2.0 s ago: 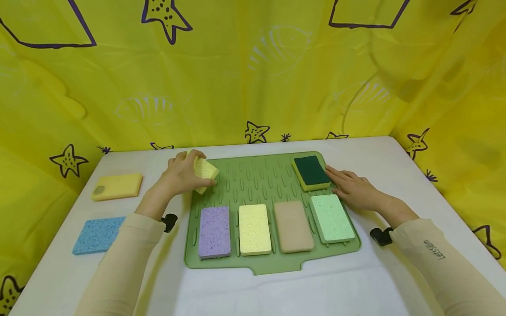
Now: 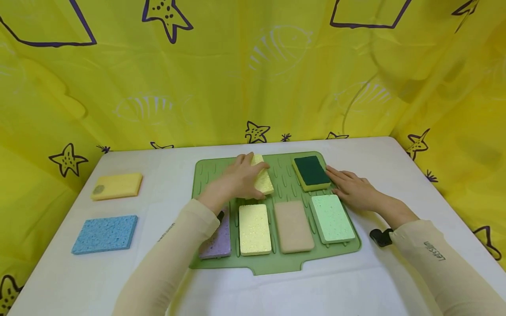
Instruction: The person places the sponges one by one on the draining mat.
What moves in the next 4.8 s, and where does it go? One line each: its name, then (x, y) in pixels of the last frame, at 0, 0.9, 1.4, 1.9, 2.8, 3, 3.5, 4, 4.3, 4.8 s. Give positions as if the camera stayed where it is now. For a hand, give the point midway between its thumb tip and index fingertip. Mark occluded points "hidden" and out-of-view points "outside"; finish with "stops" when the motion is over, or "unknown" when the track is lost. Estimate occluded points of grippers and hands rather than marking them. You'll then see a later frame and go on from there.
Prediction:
pale yellow porous sponge: (260, 176) (278, 174) stops
left hand: (271, 181) (292, 182) (295, 185) (295, 184) (273, 160) (260, 157) (222, 162) (193, 171) (178, 180) (156, 197)

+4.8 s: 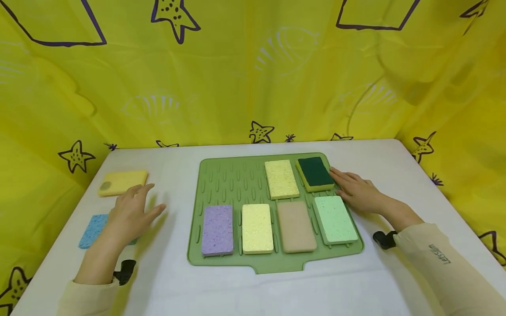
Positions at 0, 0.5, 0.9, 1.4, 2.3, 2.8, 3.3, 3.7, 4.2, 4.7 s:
blue sponge: (105, 230) (105, 230) (105, 230) (112, 228) (114, 227) (125, 215) (146, 204) (163, 194) (184, 184) (203, 180)
left hand: (161, 195) (146, 207) (140, 214) (131, 217) (128, 217) (138, 204) (161, 195) (178, 190) (198, 183) (216, 179)

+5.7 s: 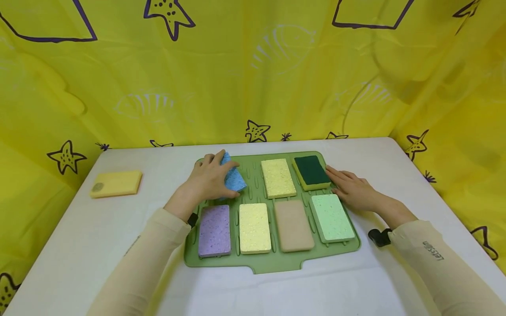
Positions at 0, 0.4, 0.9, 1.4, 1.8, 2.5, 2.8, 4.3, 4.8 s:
blue sponge: (229, 175) (237, 174) (247, 176) (248, 181) stops
left hand: (243, 178) (249, 178) (259, 181) (262, 185) (261, 184) (230, 167) (207, 166) (131, 169) (134, 174)

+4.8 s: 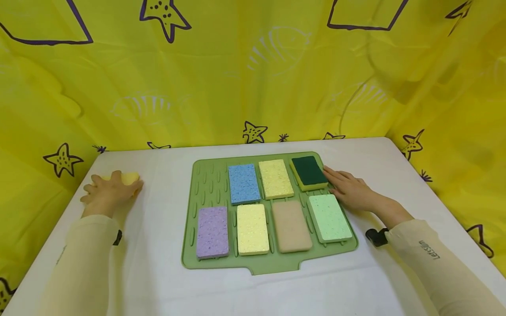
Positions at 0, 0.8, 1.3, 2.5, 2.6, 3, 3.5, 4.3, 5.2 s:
yellow-orange sponge with a gray spot: (115, 184) (115, 185) (116, 185) (147, 172) (152, 171) (166, 171) (176, 173) (193, 177) hidden
left hand: (131, 176) (131, 177) (130, 178) (163, 169) (167, 169) (178, 172) (188, 178) (204, 181) unknown

